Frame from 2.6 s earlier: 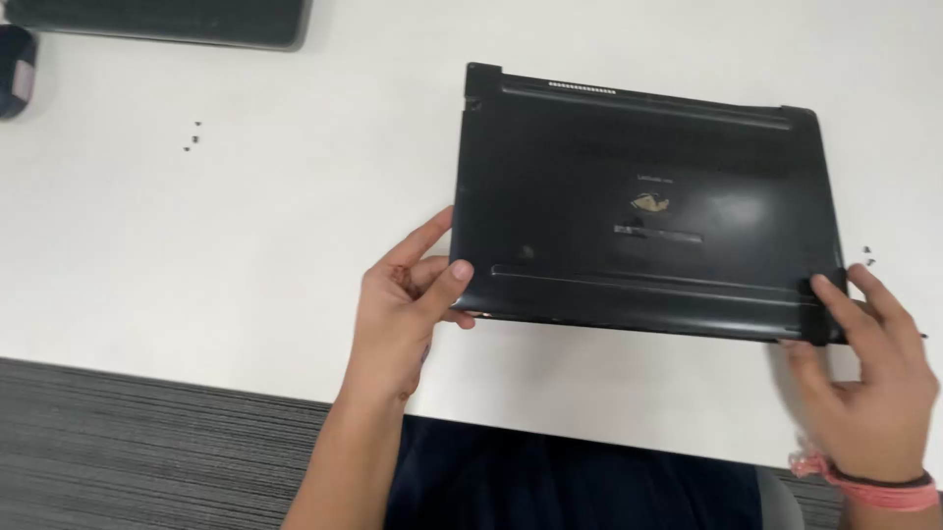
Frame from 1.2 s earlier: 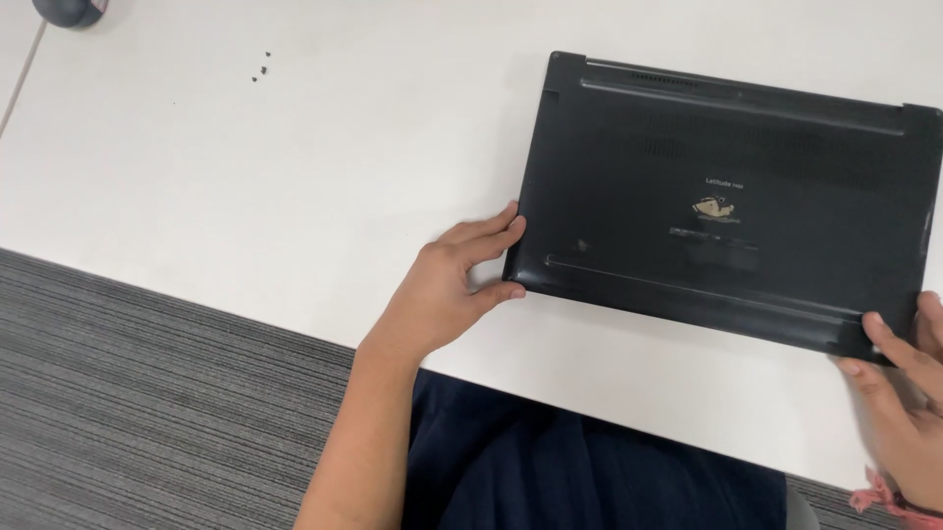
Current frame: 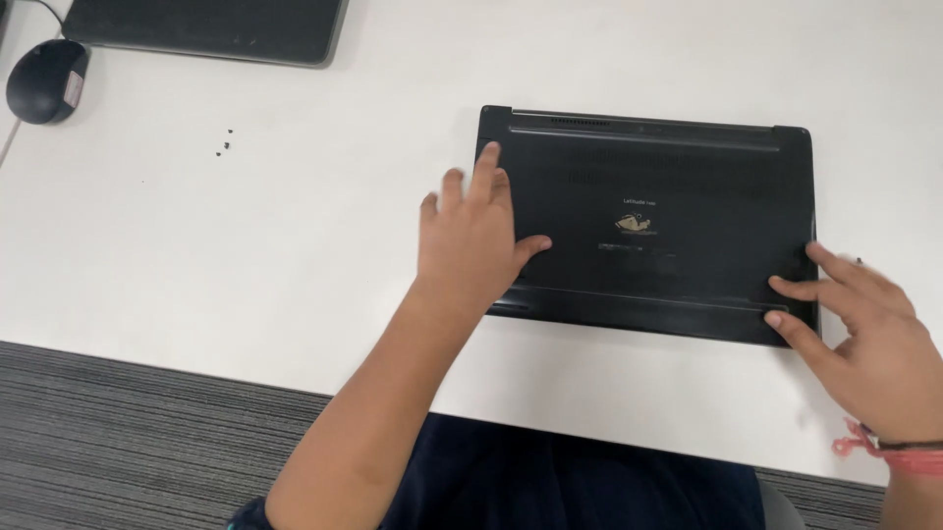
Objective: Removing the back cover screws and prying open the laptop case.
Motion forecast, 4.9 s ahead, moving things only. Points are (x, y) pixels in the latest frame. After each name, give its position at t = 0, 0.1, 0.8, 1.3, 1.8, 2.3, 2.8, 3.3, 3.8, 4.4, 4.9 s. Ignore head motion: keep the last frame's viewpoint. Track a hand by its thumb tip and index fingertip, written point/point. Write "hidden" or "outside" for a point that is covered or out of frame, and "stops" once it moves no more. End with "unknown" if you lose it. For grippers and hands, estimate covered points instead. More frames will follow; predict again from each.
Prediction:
black Latitude laptop: (645, 222) (640, 220) (626, 213) (628, 205) (628, 204) (630, 203) (632, 217) (621, 231) (623, 239) (621, 218) (627, 196)
left hand: (543, 248)/(498, 179) (552, 244)/(508, 159) (521, 281)/(492, 118) (529, 258)/(548, 152) (588, 284)/(580, 193) (591, 297)/(575, 184) (588, 308)/(597, 158) (569, 310)/(584, 179) (509, 140)/(459, 87) (491, 120)/(478, 88) (471, 99)/(472, 99)
right hand: (766, 321)/(788, 286) (739, 303)/(781, 274) (787, 267)/(799, 161) (792, 248)/(794, 171) (782, 254)/(807, 197) (789, 271)/(834, 124) (791, 271)/(830, 130) (769, 294)/(782, 143) (732, 207)/(828, 152) (849, 129)/(817, 117) (854, 118)/(820, 113)

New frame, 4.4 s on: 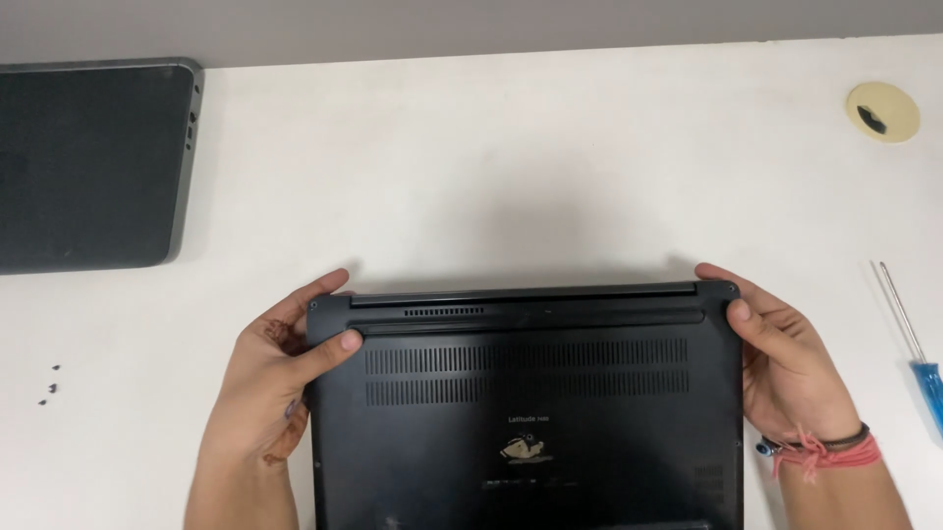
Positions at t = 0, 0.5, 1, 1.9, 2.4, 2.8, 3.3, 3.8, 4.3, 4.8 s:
black Latitude laptop: (526, 430) (528, 414) (535, 415) (574, 417) (569, 411) (565, 400) (558, 407) (556, 392) (567, 375) (555, 360)
left hand: (359, 340)/(344, 284) (334, 310)/(340, 293) (353, 309)/(369, 277) (404, 315)/(401, 273) (395, 315)/(392, 282) (394, 321)/(373, 289) (388, 325)/(359, 290) (367, 386)/(348, 317) (381, 449)/(366, 376) (406, 473)/(388, 403)
right hand: (733, 301)/(702, 275) (737, 297)/(704, 277) (701, 303)/(690, 272) (732, 306)/(718, 300) (711, 292)/(703, 293) (701, 280)/(690, 271) unknown

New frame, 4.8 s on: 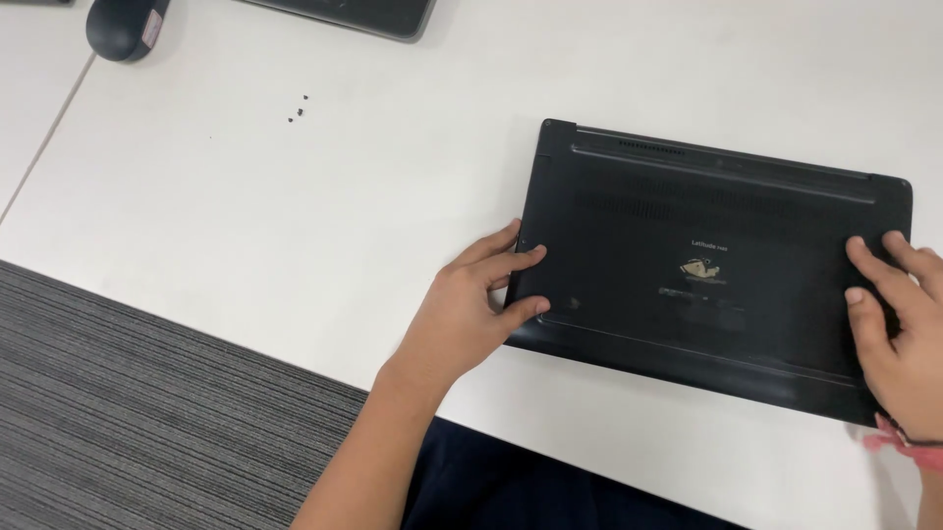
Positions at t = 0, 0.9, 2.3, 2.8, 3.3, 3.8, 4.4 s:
black Latitude laptop: (712, 266) (692, 266) (678, 274) (648, 281) (627, 273) (629, 268) (637, 261)
blue-handled screwdriver: outside outside (925, 456) (890, 437) (940, 457) outside outside
left hand: (549, 308)/(546, 249) (531, 309)/(522, 267) (573, 364)/(639, 333) (692, 467)/(689, 365) (702, 433)/(754, 351) (709, 405)/(764, 339) (720, 402)/(776, 338)
right hand: (860, 293)/(863, 256) (866, 422)/(939, 387) (921, 473)/outside (891, 473)/(873, 419) (911, 484)/(925, 433) outside outside

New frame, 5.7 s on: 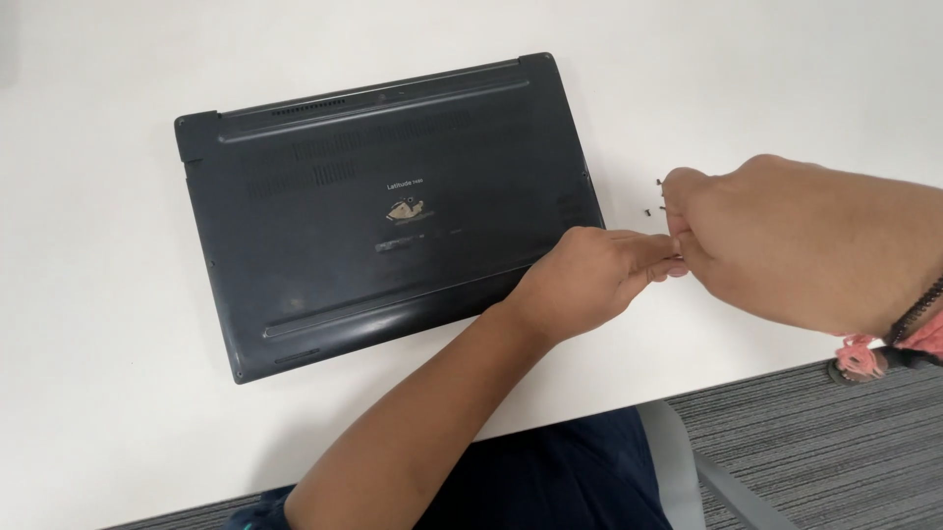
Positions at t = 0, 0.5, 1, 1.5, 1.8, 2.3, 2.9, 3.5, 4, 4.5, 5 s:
left hand: (680, 267)/(677, 258) (677, 267)/(684, 261) (671, 265)/(672, 250) (669, 262)/(676, 245) (665, 262)/(662, 256) (666, 265)/(676, 255) (663, 266)/(664, 261) (662, 271)/(658, 262) (667, 265)/(672, 257) (662, 271)/(661, 266) (671, 258)/(678, 225)
right hand: (699, 245)/(713, 232) (756, 258)/(725, 248) (718, 232)/(738, 224) (708, 245)/(756, 229) (696, 218)/(757, 226) (711, 264)/(705, 230) (724, 275)/(731, 229) (718, 247)/(738, 230) (717, 261)/(721, 224) (737, 258)/(721, 224) (697, 238)/(717, 214)

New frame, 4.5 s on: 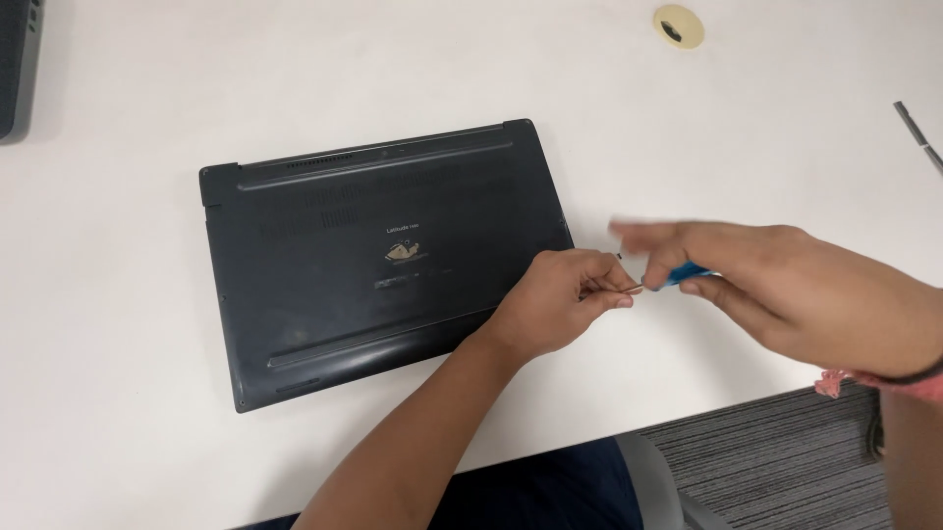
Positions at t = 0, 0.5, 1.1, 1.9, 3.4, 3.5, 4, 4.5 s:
black Latitude laptop: (395, 256) (395, 256) (395, 256) (395, 256) (372, 253) (375, 253) (404, 240) (418, 241)
blue-handled screwdriver: (659, 281) (654, 272) (651, 280) (652, 277) (672, 281) (676, 284) (718, 283) (673, 274)
left hand: (634, 299)/(632, 295) (639, 288)/(644, 257) (641, 296)/(643, 282) (626, 282)/(641, 274) (470, 285)/(473, 242) (437, 313)/(436, 269) (358, 383)/(266, 289) (371, 378)/(303, 301)
right hand: (698, 285)/(681, 255) (659, 269)/(675, 246) (676, 275)/(664, 247) (694, 265)/(708, 264) (684, 277)/(691, 272) (699, 297)/(701, 283) (725, 288)/(740, 294) (700, 291)/(700, 279)

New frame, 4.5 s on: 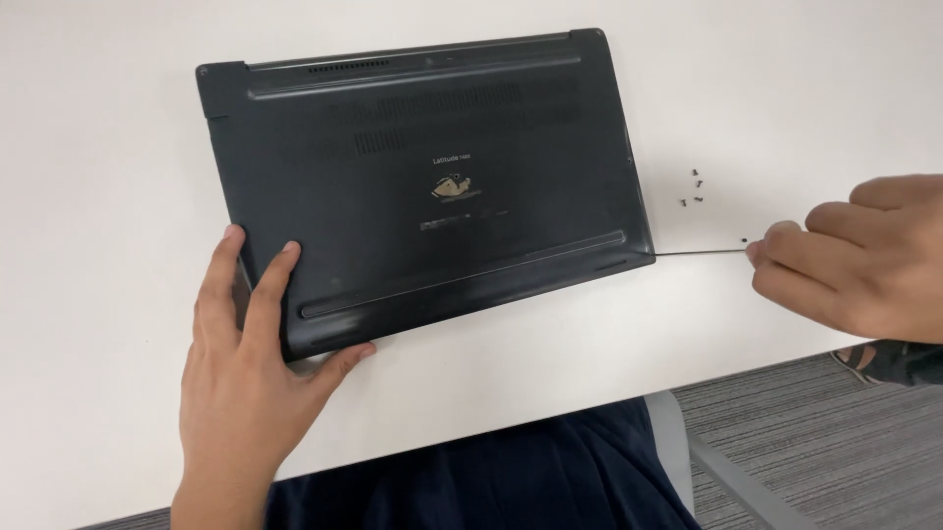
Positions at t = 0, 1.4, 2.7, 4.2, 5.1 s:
black Latitude laptop: (439, 185) (447, 187) (434, 180) (419, 179) (419, 195)
blue-handled screwdriver: (754, 250) (763, 243) (744, 253) (739, 243) (776, 255)
right hand: (786, 277)/(789, 262) (759, 249)/(807, 245) (744, 268)/(796, 267) (751, 272)/(743, 247) (798, 278)/(779, 253)

